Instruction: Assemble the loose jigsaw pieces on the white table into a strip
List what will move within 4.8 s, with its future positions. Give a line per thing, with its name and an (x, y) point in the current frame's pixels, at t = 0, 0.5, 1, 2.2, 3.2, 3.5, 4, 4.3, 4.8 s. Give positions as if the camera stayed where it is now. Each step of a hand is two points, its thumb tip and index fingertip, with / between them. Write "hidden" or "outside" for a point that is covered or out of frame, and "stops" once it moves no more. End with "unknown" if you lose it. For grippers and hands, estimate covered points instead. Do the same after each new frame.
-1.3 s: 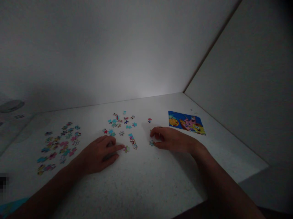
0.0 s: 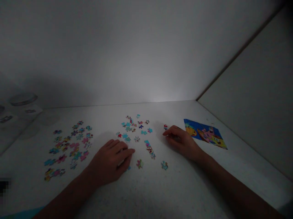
grey-white patterned jigsaw piece: (137, 139) (140, 147) (140, 153) stops
left hand: (129, 155)/(134, 153) (128, 154)/(138, 149) (121, 149)/(128, 147) (107, 141)/(115, 131) (119, 150)/(121, 145) (115, 151)/(120, 148) (116, 152)/(121, 149) (116, 153)/(121, 151) (118, 146)/(123, 145)
right hand: (169, 139)/(164, 138) (162, 148)/(157, 147) (165, 143)/(160, 145) (132, 143)/(131, 143) (133, 134)/(130, 132) (134, 136)/(132, 134) (133, 137)/(130, 133) (133, 136)/(129, 133) (138, 140)/(131, 139)

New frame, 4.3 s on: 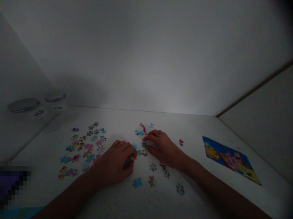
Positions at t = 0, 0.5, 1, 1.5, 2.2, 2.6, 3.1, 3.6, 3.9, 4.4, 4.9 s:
salmon-pink jigsaw edge piece: (132, 159) (134, 155) (147, 168) (165, 169) (168, 177) (172, 181) (170, 182) stops
left hand: (128, 163)/(134, 161) (132, 155)/(136, 155) (144, 169)/(146, 158) (147, 176)/(160, 176) (156, 186)/(169, 179) (153, 187)/(170, 183) (154, 186)/(170, 183) (137, 160)/(140, 163) (137, 160)/(140, 163) (136, 161)/(140, 163) (137, 161)/(142, 162)
right hand: (147, 147)/(143, 142) (153, 153)/(146, 151) (153, 175)/(149, 174) (174, 173)/(167, 170) (175, 182)/(176, 181) (183, 183)/(173, 186) (186, 160)/(174, 158) (174, 149)/(168, 143) (175, 146)/(168, 140) (155, 134)/(152, 131) (161, 135)/(160, 134)

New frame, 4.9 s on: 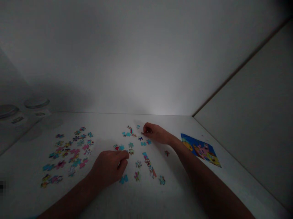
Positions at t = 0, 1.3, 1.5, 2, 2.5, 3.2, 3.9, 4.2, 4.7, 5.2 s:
pink and white jigsaw corner piece: (143, 133) (154, 186) (155, 187) (156, 185) (155, 181) (154, 180) (152, 177) (154, 180) (154, 184) (154, 184)
left hand: (123, 158)/(128, 159) (140, 180)/(153, 173) (140, 180)/(152, 174) (141, 180)/(152, 175) (141, 180)/(152, 175) (143, 182)/(153, 175) (144, 182)/(152, 176) (143, 183)/(153, 176) (142, 182)/(153, 175) (138, 175)/(153, 170)
right hand: (145, 134)/(145, 133) (160, 191)/(160, 188) (160, 189)/(161, 187) (159, 187)/(161, 186) (157, 182)/(162, 185) (158, 184)/(161, 184) (156, 179)/(160, 183) (156, 180)/(159, 183) (161, 181)/(153, 183) (166, 163)/(156, 163)

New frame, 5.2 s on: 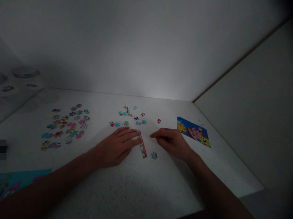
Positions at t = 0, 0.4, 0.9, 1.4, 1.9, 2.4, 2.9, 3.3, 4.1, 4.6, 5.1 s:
grey-white patterned jigsaw piece: hidden (129, 141) (129, 141) (131, 142) (127, 145) (126, 146) (137, 157) (140, 153) stops
green and pink jigsaw piece: hidden (129, 148) (129, 148) (129, 148) (123, 147) hidden hidden hidden hidden (115, 146) (116, 147)
left hand: (129, 147)/(143, 143) (109, 127)/(121, 126) (117, 153)/(115, 145) (128, 147)/(131, 142) (125, 151)/(127, 143) (123, 149)/(125, 145) (134, 160)/(135, 157) (137, 156)/(136, 154) (140, 158)/(144, 153) (109, 146)/(116, 145) (112, 149)/(116, 148)
right hand: (157, 139)/(148, 139) (158, 143)/(150, 143) (149, 148)/(146, 148) (147, 154)/(142, 148) (147, 159)/(143, 152) (166, 121)/(165, 120) (148, 157)/(143, 149) (147, 157)/(143, 151) (146, 157)/(143, 151) (151, 147)/(146, 146) (165, 147)/(158, 148)

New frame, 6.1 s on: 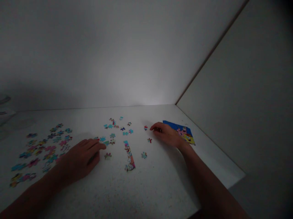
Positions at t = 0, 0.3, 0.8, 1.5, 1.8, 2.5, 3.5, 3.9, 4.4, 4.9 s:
dark multicoloured jigsaw piece: (129, 123) (129, 123) (129, 123) (129, 123) (129, 123) (129, 123) (129, 123) (129, 123) (130, 127) (116, 170)
left hand: (98, 152)/(105, 149) (91, 142)/(97, 138) (87, 139)/(97, 132) (94, 141)/(100, 138) (94, 141)/(100, 137) (93, 141)/(99, 137) (93, 142)/(99, 138) (93, 141)/(99, 138) (96, 144)/(103, 140) (100, 153)/(107, 152)
right hand: (156, 132)/(152, 131) (150, 136)/(147, 135) (151, 131)/(148, 131) (151, 129)/(147, 128) (152, 128)/(148, 127) (150, 129)/(145, 127) (148, 130)/(146, 129) (135, 122)/(135, 120) (130, 128)/(131, 126) (117, 168)/(113, 170)

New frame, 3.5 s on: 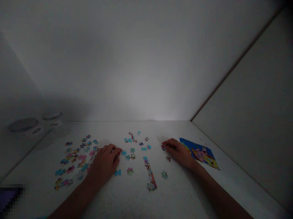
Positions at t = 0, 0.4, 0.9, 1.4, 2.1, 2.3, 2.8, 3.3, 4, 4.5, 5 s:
dark multicoloured jigsaw piece: (147, 139) (147, 139) (148, 143) (139, 188) (140, 190) (140, 190) (140, 190) (140, 190) (138, 195) hidden hidden
green and brown jigsaw piece: (133, 156) (133, 156) (133, 156) (133, 156) (133, 156) (133, 156) (133, 156) (134, 163) (137, 172) hidden hidden
left hand: (116, 155)/(121, 152) (117, 155)/(121, 152) (122, 158)/(126, 154) (126, 168)/(130, 167) (133, 192)/(137, 191) (129, 174)/(132, 175) (124, 163)/(129, 157) (130, 168)/(137, 166) (132, 172)/(138, 170) (134, 177)/(142, 174) (137, 185)/(142, 183)
right hand: (166, 147)/(163, 146) (153, 138)/(152, 136) (148, 144)/(149, 142) (141, 185)/(137, 187) (154, 167)/(149, 168) (156, 154)/(152, 154) (155, 153)/(151, 153) (150, 159)/(146, 160) (141, 201)/(139, 199) (146, 214)/(139, 217) (157, 157)/(153, 156)

